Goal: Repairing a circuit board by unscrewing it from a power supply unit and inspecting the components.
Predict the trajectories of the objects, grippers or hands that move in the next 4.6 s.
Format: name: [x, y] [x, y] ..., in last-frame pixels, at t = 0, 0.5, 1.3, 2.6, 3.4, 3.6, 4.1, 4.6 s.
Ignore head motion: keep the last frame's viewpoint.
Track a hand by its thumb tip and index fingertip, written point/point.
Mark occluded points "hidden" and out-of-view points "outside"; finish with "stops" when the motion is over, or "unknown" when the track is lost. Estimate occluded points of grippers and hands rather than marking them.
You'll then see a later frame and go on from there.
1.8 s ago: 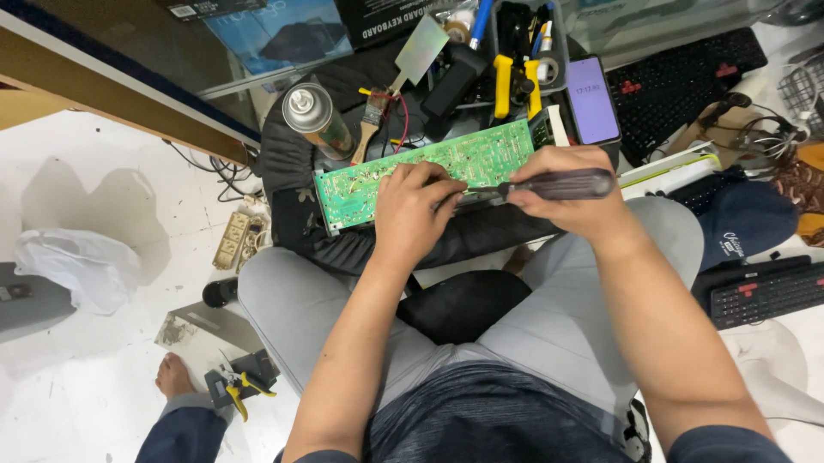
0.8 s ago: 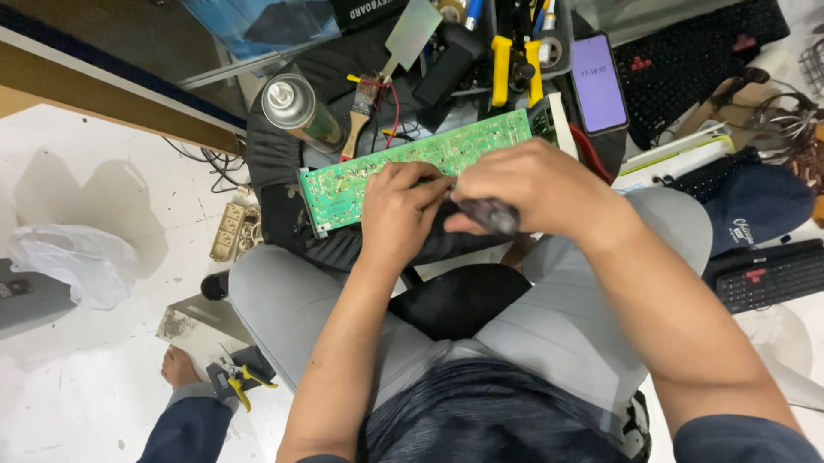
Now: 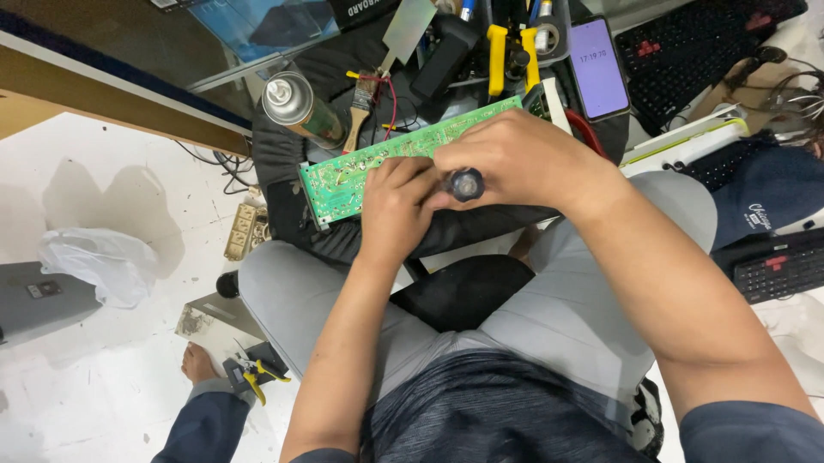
screwdriver with dark translucent handle: [463, 185] [465, 171] [469, 147] hidden hidden hidden [485, 139] hidden
left hand: [441, 186]/[440, 170] [508, 195]/[526, 172] [493, 160]/[512, 124] [505, 170]/[500, 180] [540, 124]/[523, 139] [503, 100]/[512, 122] [482, 99]/[506, 120] [510, 108]/[520, 141]
right hand: [435, 197]/[441, 175] [474, 173]/[472, 165] [460, 172]/[486, 173] [473, 206]/[477, 201] [471, 174]/[494, 177] [469, 169]/[492, 187] [466, 168]/[472, 171] [462, 196]/[457, 185]

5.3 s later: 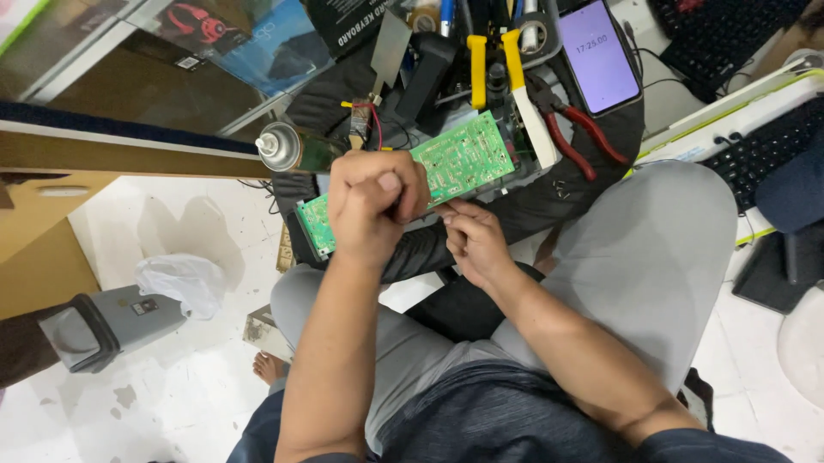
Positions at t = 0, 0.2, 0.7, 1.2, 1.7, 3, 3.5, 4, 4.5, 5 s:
screwdriver with dark translucent handle: hidden hidden [394, 196] hidden hidden hidden [408, 194] [346, 325] [432, 353] [382, 348]
small silver screws: hidden hidden hidden hidden hidden hidden hidden [474, 261] [441, 307] [421, 334]
left hand: [410, 199]/[415, 228] [425, 237]/[430, 241] [366, 167]/[411, 194] [424, 223]/[432, 229] [375, 207]/[382, 226] [392, 209]/[390, 234] [395, 194]/[443, 190] [341, 316]/[379, 315] [426, 333]/[429, 327] [414, 344]/[400, 338]
right hand: [447, 222]/[440, 198] [449, 225]/[440, 205] [443, 209]/[440, 202] [444, 207]/[443, 207] [441, 209]/[442, 203] [442, 209]/[442, 210] [447, 206]/[451, 212] [512, 209]/[451, 223] [480, 261]/[413, 256] [464, 280]/[391, 274]

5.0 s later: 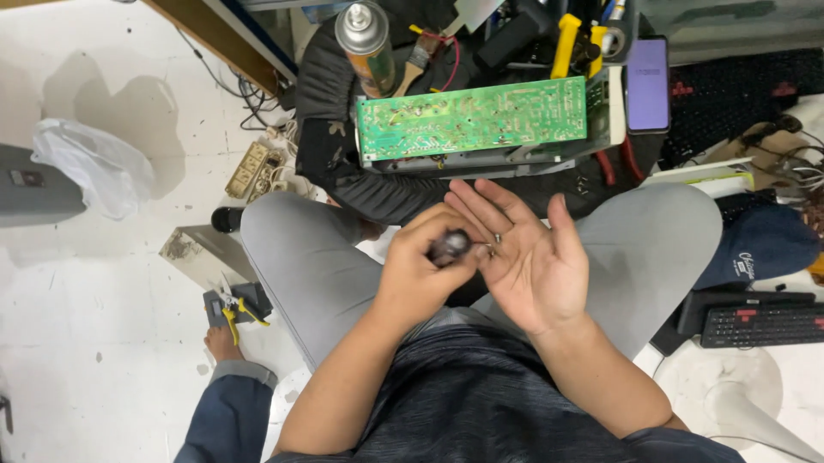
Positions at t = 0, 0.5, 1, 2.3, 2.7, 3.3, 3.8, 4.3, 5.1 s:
screwdriver with dark translucent handle: [451, 247] [501, 283] [478, 295] [496, 277] [464, 270] [502, 269] [535, 268] [421, 232] [394, 316]
small silver screws: [493, 244] [522, 257] [516, 257] [508, 242] hidden hidden hidden [525, 205] [442, 267]
left hand: [487, 251]/[478, 239] [491, 264]/[518, 251] [481, 262]/[480, 255] [499, 260]/[503, 250] [470, 277]/[472, 263] unknown
right hand: [568, 197]/[479, 179] [580, 205]/[499, 183] [590, 215]/[501, 180] [565, 206]/[488, 181] [508, 220]/[507, 251] [504, 216]/[484, 233] [551, 203]/[525, 222] [596, 163]/[518, 129] [504, 221]/[424, 204]

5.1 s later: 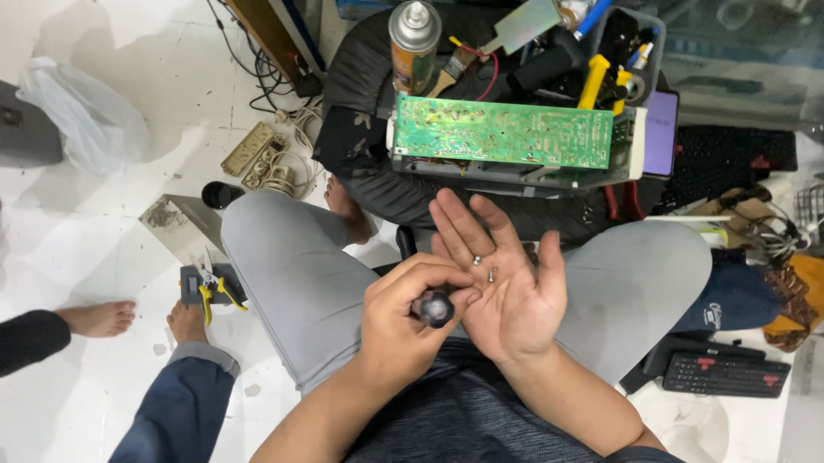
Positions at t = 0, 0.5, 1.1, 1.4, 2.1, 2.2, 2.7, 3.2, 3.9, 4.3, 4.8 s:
screwdriver with dark translucent handle: [433, 309] [506, 308] [515, 318] [502, 312] [488, 318] [496, 318] [450, 254] [447, 266] [437, 279] [475, 272] [486, 269]
small silver screws: [484, 268] [538, 269] [552, 273] [529, 266] [506, 265] [509, 265] hidden hidden hidden hidden hidden
single small silver screw: hidden hidden hidden hidden hidden hidden [495, 270] [499, 279] [496, 277] [527, 285] [518, 295]
left hand: [476, 292]/[471, 284] [526, 287]/[534, 288] [545, 294]/[544, 285] [532, 287]/[525, 279] [521, 286]/[507, 280] [528, 287]/[511, 280] [495, 259]/[486, 262] [494, 272]/[486, 274] [491, 272]/[487, 266] [523, 282]/[513, 278] [522, 291]/[502, 282]
right hand: [553, 231]/[476, 203] [598, 245]/[533, 212] [618, 262]/[544, 222] [599, 256]/[518, 220] [578, 249]/[504, 205] [580, 248]/[507, 206] [511, 264]/[513, 244] [503, 276]/[506, 270] [501, 277]/[501, 271] [532, 286]/[538, 282] [517, 300]/[511, 286]

